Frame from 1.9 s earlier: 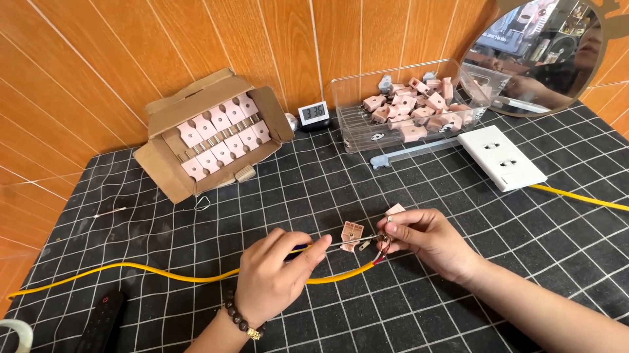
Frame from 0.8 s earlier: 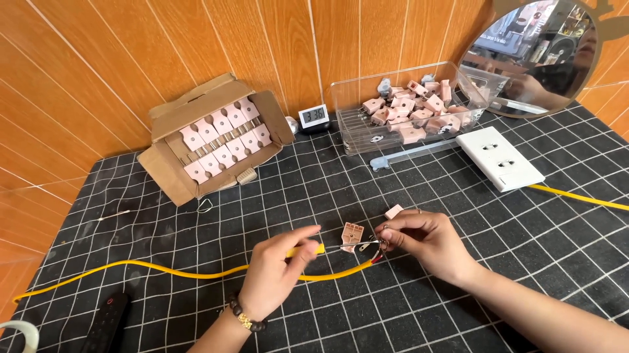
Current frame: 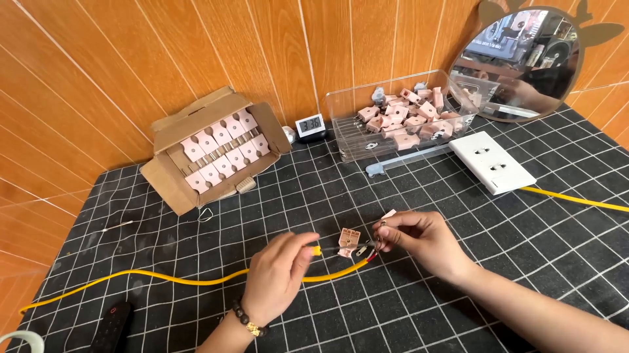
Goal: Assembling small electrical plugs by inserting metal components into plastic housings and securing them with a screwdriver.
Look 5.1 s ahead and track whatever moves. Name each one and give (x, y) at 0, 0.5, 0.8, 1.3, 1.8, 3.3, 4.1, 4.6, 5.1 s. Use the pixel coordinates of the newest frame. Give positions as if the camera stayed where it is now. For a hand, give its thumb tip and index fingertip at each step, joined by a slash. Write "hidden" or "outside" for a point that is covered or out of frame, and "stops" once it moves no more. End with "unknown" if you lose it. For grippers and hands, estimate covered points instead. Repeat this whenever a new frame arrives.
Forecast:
yellow-handled screwdriver: (316, 251) (337, 292) (336, 289) (333, 285) (300, 250) (329, 324) (338, 326) (336, 258) (337, 266)
yellow cable with stripped end: (197, 282) (193, 286) (192, 287) (193, 281) (176, 264) (175, 237) stops
pink plug housing base: (388, 216) (389, 215) (383, 217) (388, 216) (387, 217) (373, 274) (368, 293) (386, 231) (389, 233)
metal plug prong: (378, 240) (379, 236) (377, 230) (375, 233) (376, 238) (358, 284) (357, 288) (376, 225) (376, 226)
left hand: (316, 256)/(318, 240) (336, 276)/(326, 275) (336, 273)/(327, 274) (334, 268)/(327, 265) (306, 239)/(295, 220) (346, 288)/(346, 280) (336, 280)/(350, 282) (333, 274)/(332, 250) (330, 276)/(332, 261)
right hand: (381, 234)/(373, 233) (385, 227)/(375, 226) (389, 222)/(374, 221) (383, 226)/(376, 229) (379, 232)/(372, 235) (372, 262)/(360, 283) (358, 299)/(372, 315) (377, 237)/(378, 247) (378, 240)/(377, 249)

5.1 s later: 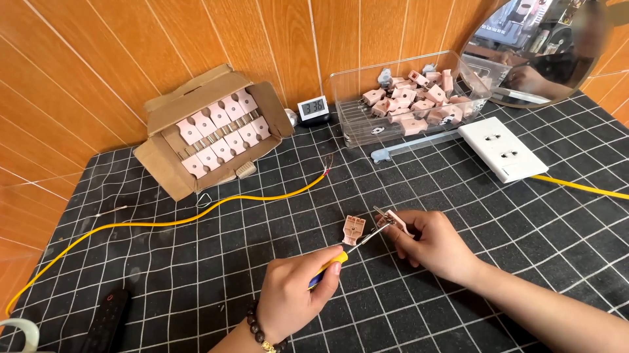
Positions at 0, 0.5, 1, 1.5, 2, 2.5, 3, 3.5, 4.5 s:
yellow-handled screwdriver: (343, 256) (340, 255) (345, 253) (343, 254) (338, 255) (339, 255) (343, 250) (332, 244) (330, 290)
pink plug housing base: (395, 222) (395, 221) (397, 221) (393, 227) (391, 231) (391, 230) (394, 219) (389, 221) (384, 241)
metal plug prong: (366, 238) (366, 238) (366, 238) (366, 238) (366, 238) (366, 238) (366, 238) (366, 238) (361, 272)
left hand: (337, 266)/(338, 251) (331, 261)/(337, 250) (339, 266)/(345, 254) (337, 266)/(340, 248) (340, 264)/(337, 249) (340, 265)/(338, 250) (343, 266)/(344, 256) (332, 253)/(332, 245) (349, 272)/(346, 271)
right hand: (384, 228)/(382, 238) (385, 227)/(388, 240) (388, 229)/(401, 242) (384, 234)/(405, 247) (382, 238)/(401, 251) (382, 236)/(403, 250) (386, 221)/(391, 239) (386, 218)/(367, 229) (381, 241)/(369, 261)

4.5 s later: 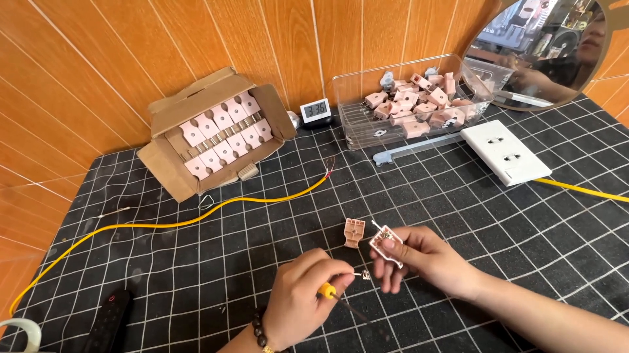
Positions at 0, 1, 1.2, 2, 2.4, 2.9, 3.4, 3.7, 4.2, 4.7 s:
yellow-handled screwdriver: (332, 293) (342, 302) (339, 301) (346, 285) (346, 254) (328, 243) (343, 270) (329, 244) (340, 257) (337, 256)
pink plug housing base: (386, 244) (377, 280) (379, 272) (384, 253) (384, 237) (383, 242) (377, 277) (386, 233) (396, 217) (395, 218)
metal plug prong: (363, 275) (364, 283) (361, 276) (367, 256) (368, 238) (367, 241) (361, 275) hidden hidden hidden
left hand: (351, 275)/(348, 274) (356, 279)/(355, 280) (359, 281)/(354, 269) (354, 286)/(351, 259) (345, 267)/(342, 247) (336, 259)/(336, 237) (353, 275)/(351, 264) (333, 264)/(329, 238) (334, 264)/(334, 251) (331, 258)/(332, 252)
right hand: (383, 244)/(371, 264) (371, 285)/(375, 301) (374, 280)/(377, 293) (377, 258)/(373, 272) (379, 241)/(381, 263) (378, 248)/(378, 267) (375, 280)/(363, 294) (383, 239)/(386, 262) (392, 224)/(394, 247) (391, 225)/(395, 249)

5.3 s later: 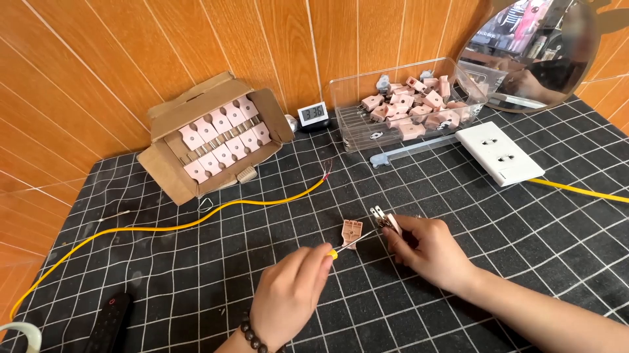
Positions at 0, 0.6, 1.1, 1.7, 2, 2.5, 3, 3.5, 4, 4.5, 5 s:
yellow-handled screwdriver: (333, 253) (340, 256) (342, 258) (327, 242) (311, 229) (316, 234) stops
pink plug housing base: (390, 225) (392, 222) (390, 225) (395, 216) (376, 237) (380, 243) (385, 229) (379, 245) (376, 250) (371, 266) (371, 266)
pink plug housing cover: (351, 233) (351, 233) (351, 233) (351, 233) (351, 233) (350, 235) (349, 262) (347, 264) (354, 262) (361, 268) (362, 269)
left hand: (332, 263)/(330, 246) (331, 265)/(347, 261) (344, 273)/(346, 256) (327, 259)/(336, 240) (306, 254)/(321, 232) (354, 286)/(354, 258) (355, 291)/(359, 268) (358, 288)/(344, 242) (357, 278)/(356, 249) (368, 285)/(360, 253) (370, 286)/(364, 253)
right hand: (385, 232)/(394, 250) (386, 230)/(396, 249) (383, 233)/(396, 251) (390, 225)/(390, 240) (373, 247)/(363, 235) (376, 254)/(371, 257) (382, 233)/(375, 249) (380, 245)/(358, 252) (371, 254)/(362, 268) (376, 256)/(348, 264) (370, 267)/(345, 267)

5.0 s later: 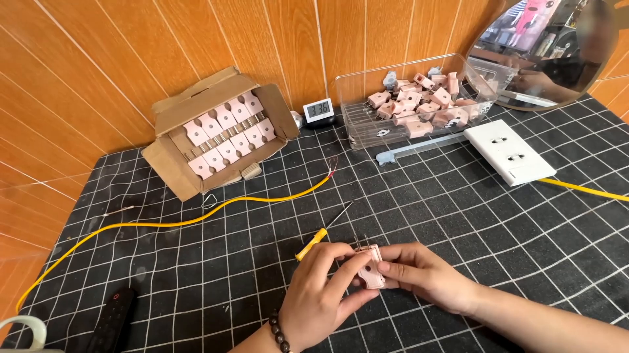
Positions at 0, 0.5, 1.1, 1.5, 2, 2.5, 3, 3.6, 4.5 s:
pink plug housing base: (377, 265) (378, 264) (375, 270) (385, 238) (409, 203) (379, 238) (367, 259) (364, 267) (352, 259)
pink plug housing cover: (370, 268) (370, 268) (370, 274) (383, 238) (407, 204) (377, 239) (366, 259) (364, 266) (355, 260)
left hand: (376, 285)/(371, 251) (377, 285)/(368, 250) (381, 295)/(372, 258) (358, 265)/(354, 242) (337, 283)/(342, 262) (347, 276)/(346, 278) (363, 276)/(364, 271) (367, 278)/(365, 262) (352, 267)/(350, 254)
right hand: (377, 266)/(351, 265) (383, 253)/(356, 264) (372, 272)/(356, 283) (388, 238)/(366, 235) (413, 202)/(394, 202) (381, 244)/(368, 231) (369, 281)/(356, 256) (367, 291)/(364, 275) (365, 215)/(372, 167)

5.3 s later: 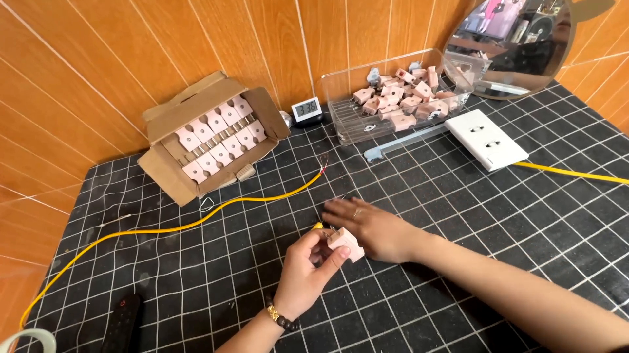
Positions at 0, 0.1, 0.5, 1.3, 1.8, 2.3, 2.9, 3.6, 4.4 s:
yellow-handled screwdriver: (318, 226) (318, 226) (330, 229) (350, 236) (348, 242) (350, 244) (341, 240) stops
pink plug housing base: (346, 245) (346, 246) (358, 255) (397, 180) (396, 186) (392, 193) (388, 196) (384, 200) (382, 201)
pink plug housing cover: (346, 245) (346, 246) (358, 255) (395, 180) (394, 186) (390, 193) (385, 197) (381, 201) (378, 202)
left hand: (347, 251)/(343, 244) (348, 251)/(342, 246) (363, 266)/(353, 246) (339, 253)/(344, 235) (345, 259)/(346, 239) (344, 260)/(347, 241) (339, 254)/(336, 229) (329, 248)/(330, 225) (336, 248)/(342, 238)
right hand: (349, 239)/(326, 211) (352, 245)/(329, 219) (364, 261)/(347, 247) (396, 192)/(387, 181) (391, 204)/(389, 188) (389, 212)/(394, 202) (384, 217)/(390, 200) (381, 218)/(385, 206) (380, 219)/(384, 207)

